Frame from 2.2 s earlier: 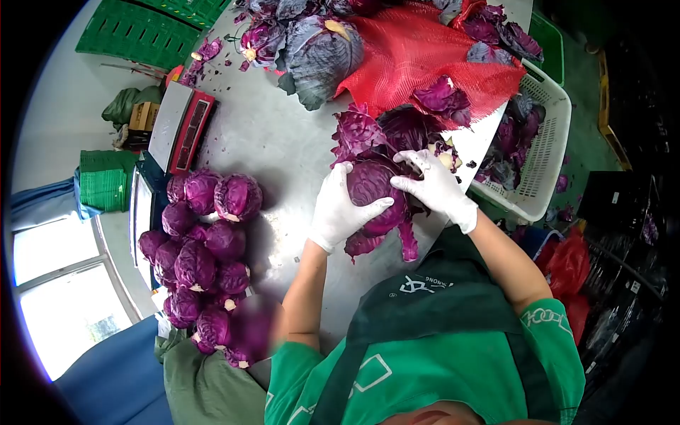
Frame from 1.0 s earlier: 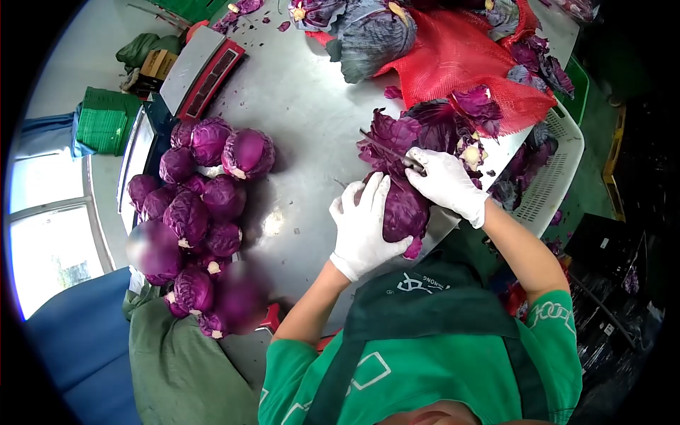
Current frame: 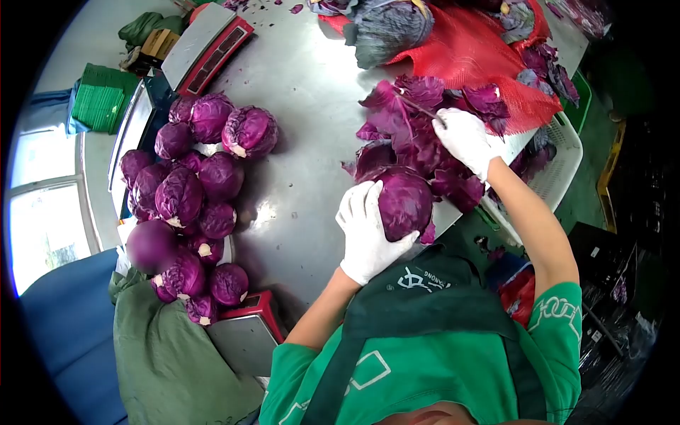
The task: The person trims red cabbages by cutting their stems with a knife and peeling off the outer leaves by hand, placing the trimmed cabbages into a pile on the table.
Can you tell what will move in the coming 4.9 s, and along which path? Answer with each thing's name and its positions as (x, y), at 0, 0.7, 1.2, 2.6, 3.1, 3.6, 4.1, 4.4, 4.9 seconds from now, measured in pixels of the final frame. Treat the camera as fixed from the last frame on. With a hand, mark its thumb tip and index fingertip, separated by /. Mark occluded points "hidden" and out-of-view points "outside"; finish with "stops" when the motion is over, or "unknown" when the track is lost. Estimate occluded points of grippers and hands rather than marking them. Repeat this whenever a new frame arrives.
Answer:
round red cabbage: (397, 204) (389, 198) (419, 173) (386, 170) (400, 179) (396, 185) (405, 187) (405, 190) (387, 181)
trimming knife: (421, 108) (416, 114) hidden (386, 169) (374, 137) (431, 110) (418, 168) (406, 144) (402, 164)
left hand: (411, 234)/(381, 183) (384, 231)/(359, 170) (399, 184)/(375, 149) (370, 176)/(351, 154) (394, 206)/(359, 154) (394, 227)/(362, 163) (414, 225)/(385, 164) (412, 231)/(382, 165) (389, 209)/(351, 155)
right hand: (436, 121)/(439, 121) (438, 124)/(442, 126) (447, 178)/(450, 165) (403, 161)/(398, 145) (388, 169)/(387, 135) (433, 136)/(439, 119) (411, 189)/(407, 164) (425, 178)/(434, 175) (405, 200)/(407, 161)

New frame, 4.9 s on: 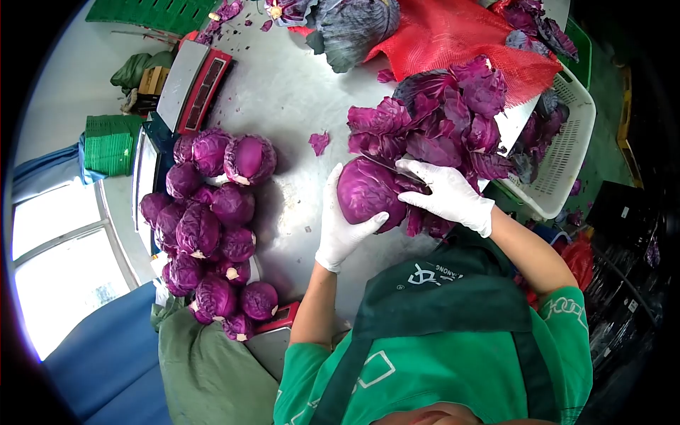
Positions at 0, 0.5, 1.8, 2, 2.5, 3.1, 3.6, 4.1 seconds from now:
round red cabbage: (372, 194) (367, 194) (335, 209) (322, 204) (180, 268) (155, 238) (203, 314) (203, 314)
trimming knife: (393, 168) (417, 131) (367, 141) (364, 172) (410, 116) (417, 117) (412, 113) hidden
left hand: (386, 217)/(342, 168) (378, 215)/(331, 172) (309, 221)/(331, 195) (272, 249)/(294, 209) (156, 327)/(155, 306) (138, 248)/(137, 265) (179, 324)/(182, 322) (345, 403)/(349, 408)
right hand: (400, 205)/(399, 162) (416, 140)/(420, 136) (373, 160)/(373, 154) (382, 194)/(372, 162) (423, 139)/(422, 107) (433, 139)/(430, 103) (426, 131)/(425, 103) (411, 160)/(424, 132)

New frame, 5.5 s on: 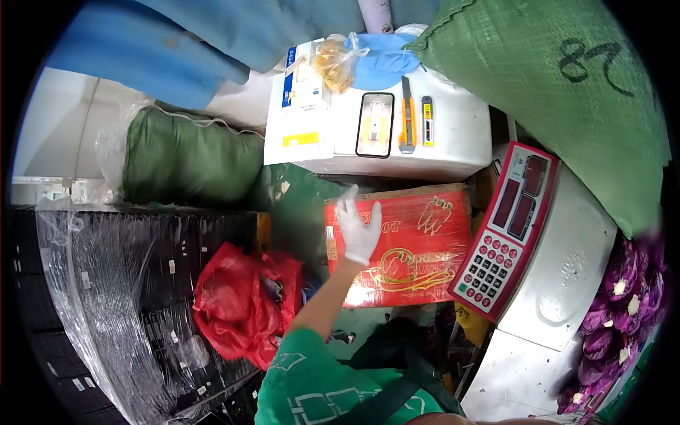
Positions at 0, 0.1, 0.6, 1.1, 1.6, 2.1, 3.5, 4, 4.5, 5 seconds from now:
trimming knife: hidden hidden hidden hidden hidden (493, 423) hidden hidden outside outside
left hand: (376, 204)/(356, 186) (383, 222)/(364, 204) (397, 233)/(391, 217) (570, 380)/(597, 370) (546, 396)/(571, 369) outside outside outside outside outside
right hand: (501, 413)/(502, 417) (502, 412)/(504, 416) (503, 408)/(507, 410) outside (498, 418)/(502, 417) outside outside outside outside outside

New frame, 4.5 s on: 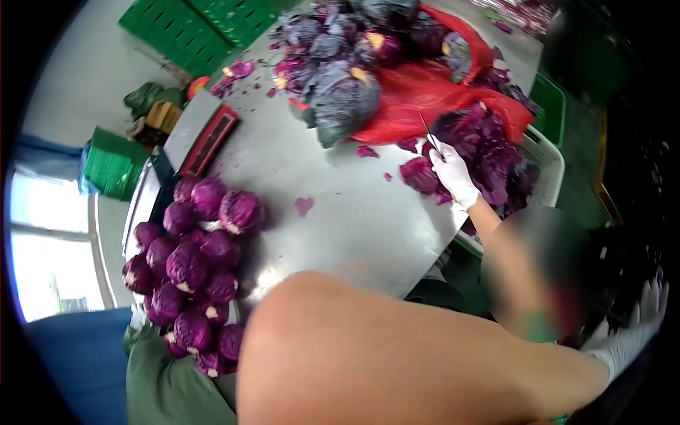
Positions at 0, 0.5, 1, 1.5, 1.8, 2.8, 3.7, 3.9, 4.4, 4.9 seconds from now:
large red cabbage with thick stem: (343, 100) (343, 100) (343, 100) (325, 106) (369, 109) (415, 158) (379, 188) (369, 192) (373, 197) (365, 187)
trimming knife: (430, 135) (545, 144) (472, 152) (498, 158) (514, 162) (439, 107) (463, 182) (444, 190) (407, 194) hidden
bunch of loose purple cabbage leaves: (473, 152) (510, 192) stops
left hand: (609, 303)/(619, 273) (369, 202)/(359, 188) (444, 176)/(439, 150) (308, 59)/(303, 69) (375, 102)/(363, 84) (439, 185)/(420, 130) (389, 193)/(366, 153) (375, 198)/(351, 156) (385, 212)/(357, 164) (353, 175)/(343, 149)
right hand: (431, 152)/(431, 139) (532, 143)/(531, 143) (464, 162)/(466, 154) (518, 183)/(514, 178) (498, 177)/(495, 173) (436, 136)/(450, 115) (468, 198)/(470, 188) (454, 220)/(454, 208) (425, 221)/(431, 216) (417, 195)/(417, 185)

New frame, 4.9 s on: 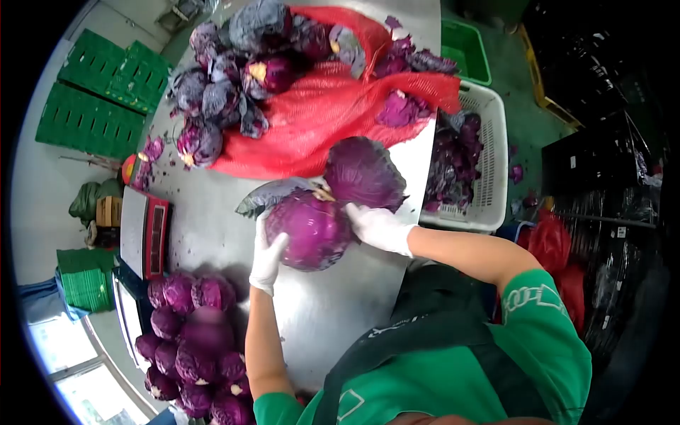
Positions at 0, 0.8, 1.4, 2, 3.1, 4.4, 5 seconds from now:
large red cabbage with thick stem: (307, 226) (305, 212) (309, 213) (308, 238) (304, 244) (300, 241) (298, 247)
trimming knife: hidden hidden hidden (328, 171) hidden (289, 153) (288, 216)
large dark outer cabbage leaf: (364, 174) (364, 174) (364, 174) (364, 174) (446, 135) hidden hidden
left hand: (287, 233)/(268, 207) (287, 198)/(278, 184) (300, 199)/(274, 180) (310, 258)/(279, 218) (293, 255)/(261, 230) (281, 249)/(253, 230) (284, 249)/(258, 239)
right hand: (357, 222)/(353, 211) (353, 194)/(355, 192) (351, 210)/(351, 203) (305, 160)/(312, 162) (424, 158)/(420, 148) (307, 165)/(303, 148) (307, 229)/(300, 208)

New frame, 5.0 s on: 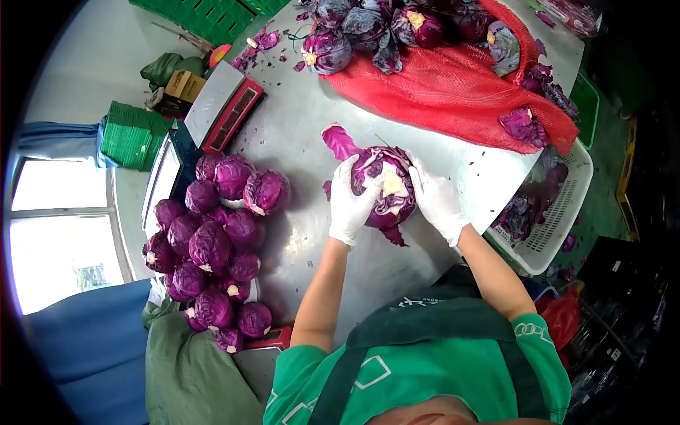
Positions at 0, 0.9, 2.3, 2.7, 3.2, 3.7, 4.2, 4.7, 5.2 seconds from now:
large red cabbage with thick stem: (381, 187) (386, 203) (388, 205) (364, 214) (380, 202) (383, 197) (384, 198) (386, 195) (368, 205)
trimming knife: (397, 153) hidden (397, 149) (412, 159) (405, 164) (409, 151) (414, 139) (402, 131) (391, 126)
left hand: (380, 179)/(356, 159) (379, 190)/(357, 163) (375, 188)/(367, 175) (344, 219)/(325, 207) (352, 223)/(338, 207) (371, 180)/(363, 168) (379, 191)/(356, 165) (379, 185)/(359, 164) (348, 211)/(327, 200)
right hand: (411, 173)/(410, 152) (420, 177)/(419, 156) (416, 165)/(414, 156) (418, 182)/(416, 172) (412, 176)/(409, 164) (409, 178)/(408, 156) (427, 164)/(427, 139) (412, 189)/(414, 167) (404, 141)/(403, 131)

